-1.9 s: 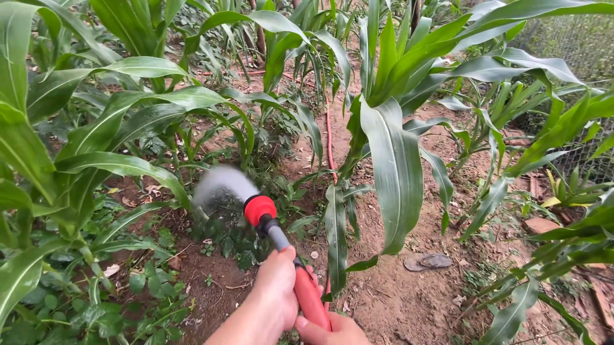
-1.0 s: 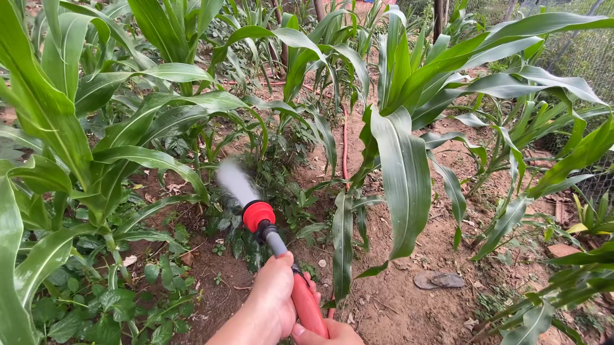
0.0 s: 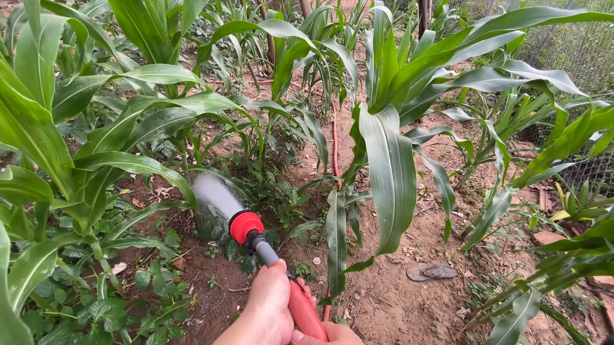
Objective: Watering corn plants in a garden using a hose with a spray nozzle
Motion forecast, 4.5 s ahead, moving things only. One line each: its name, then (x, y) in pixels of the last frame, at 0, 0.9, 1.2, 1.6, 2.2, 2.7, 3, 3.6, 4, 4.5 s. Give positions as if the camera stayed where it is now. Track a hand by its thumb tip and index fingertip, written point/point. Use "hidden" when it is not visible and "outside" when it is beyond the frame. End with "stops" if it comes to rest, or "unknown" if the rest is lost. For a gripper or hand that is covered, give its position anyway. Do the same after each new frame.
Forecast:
red and grey hose spray nozzle: (273, 265) (273, 262) (275, 263) (278, 259) (301, 246) (316, 240) (324, 229) (368, 146) (383, 115) (369, 146)
left hand: (279, 265)/(284, 269) (280, 265)/(286, 267) (281, 266)/(287, 269) (285, 264)/(291, 264) (307, 253)/(312, 254) (321, 243)/(328, 246) (329, 231)/(336, 234) (377, 144)/(380, 146) (393, 117)/(394, 121) (379, 148)/(384, 142)

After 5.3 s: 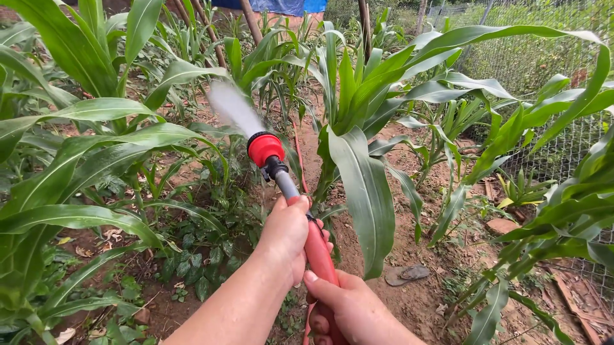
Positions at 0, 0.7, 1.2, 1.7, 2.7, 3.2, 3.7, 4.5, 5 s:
red and grey hose spray nozzle: (294, 199) (289, 225) (286, 242) (298, 225) (325, 181) (326, 182) (330, 188) (323, 204) (316, 216)
left hand: (302, 200)/(309, 198) (297, 226)/(301, 229) (293, 242)/(298, 245) (304, 227)/(311, 229) (334, 183)/(335, 187) (335, 186)/(339, 189) (338, 191)/(343, 194) (331, 208)/(337, 210) (324, 219)/(329, 223)
right hand: (304, 273)/(315, 292) (300, 297)/(314, 316) (298, 310)/(305, 338) (305, 297)/(313, 315) (324, 249)/(334, 273) (346, 237)/(333, 269) (347, 234)/(341, 264) (341, 250)/(334, 284) (334, 260)/(323, 295)

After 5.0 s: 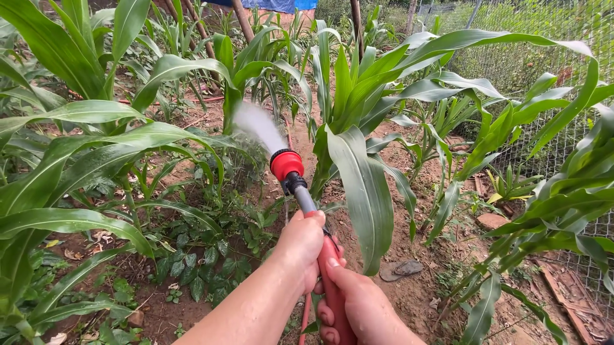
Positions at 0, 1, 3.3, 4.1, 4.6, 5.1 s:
red and grey hose spray nozzle: (310, 212) (280, 255) (254, 308) (292, 258) (282, 298) (316, 331)
left hand: (318, 215)/(323, 219) (289, 257)/(295, 261) (262, 301)/(270, 312) (300, 260)/(305, 266) (296, 302)/(305, 307) (331, 343)/(339, 344)
right hand: (327, 256)/(317, 291) (306, 297)/(293, 293) (294, 339)/outside (313, 296)/(323, 332) unknown

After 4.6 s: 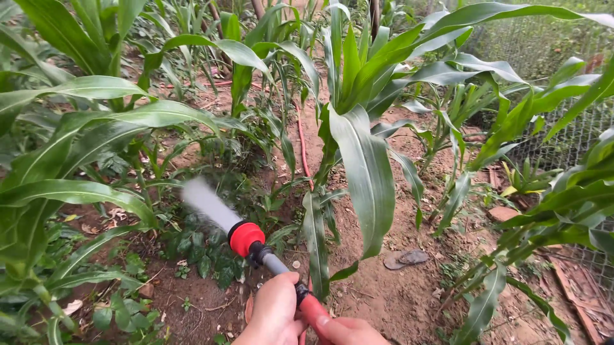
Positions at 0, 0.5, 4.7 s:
red and grey hose spray nozzle: (281, 272) (311, 302) (553, 325)
left hand: (294, 277)/(302, 281) (324, 313)/(332, 315) outside

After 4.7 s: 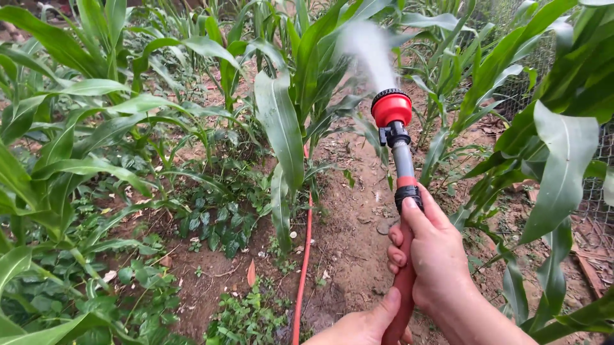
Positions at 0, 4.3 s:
red and grey hose spray nozzle: (406, 178) (369, 220)
right hand: (405, 202)/(414, 177) (372, 227)/(370, 218)

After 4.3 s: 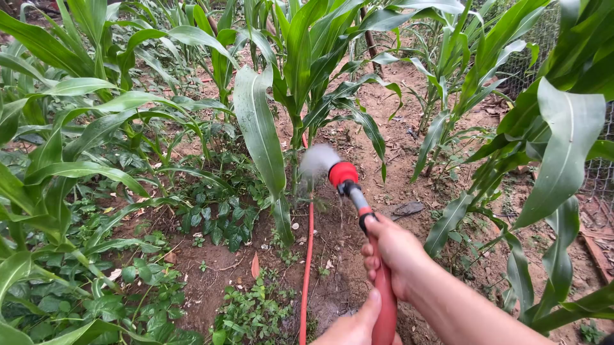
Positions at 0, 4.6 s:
red and grey hose spray nozzle: (366, 212) (354, 199)
right hand: (368, 220)/(366, 210) (355, 211)/(350, 205)

